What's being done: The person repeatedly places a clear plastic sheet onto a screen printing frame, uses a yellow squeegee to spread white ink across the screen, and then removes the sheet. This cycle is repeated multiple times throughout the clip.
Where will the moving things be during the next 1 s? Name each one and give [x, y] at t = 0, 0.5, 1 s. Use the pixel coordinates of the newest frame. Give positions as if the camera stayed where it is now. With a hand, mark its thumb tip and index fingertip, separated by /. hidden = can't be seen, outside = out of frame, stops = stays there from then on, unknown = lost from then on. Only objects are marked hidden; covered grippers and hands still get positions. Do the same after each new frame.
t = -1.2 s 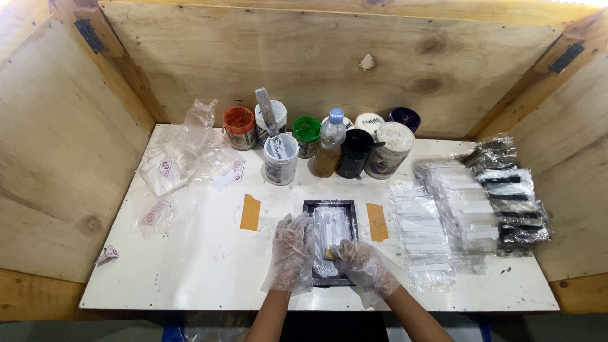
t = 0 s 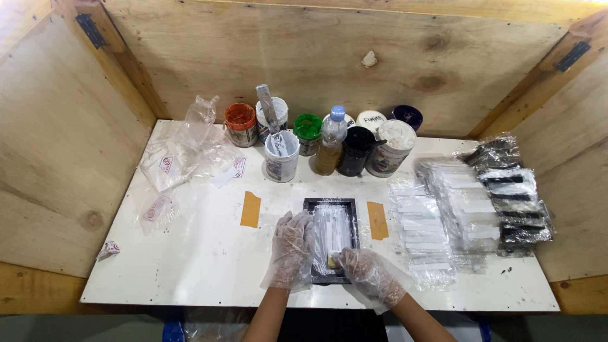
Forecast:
small yellow squeegee: [333, 261] [336, 232] [331, 201]
left hand: [309, 227]/[312, 219] [311, 227]/[306, 215] [314, 232]/[295, 212]
right hand: [349, 262]/[336, 254] [343, 230]/[325, 233] [340, 213]/[335, 204]

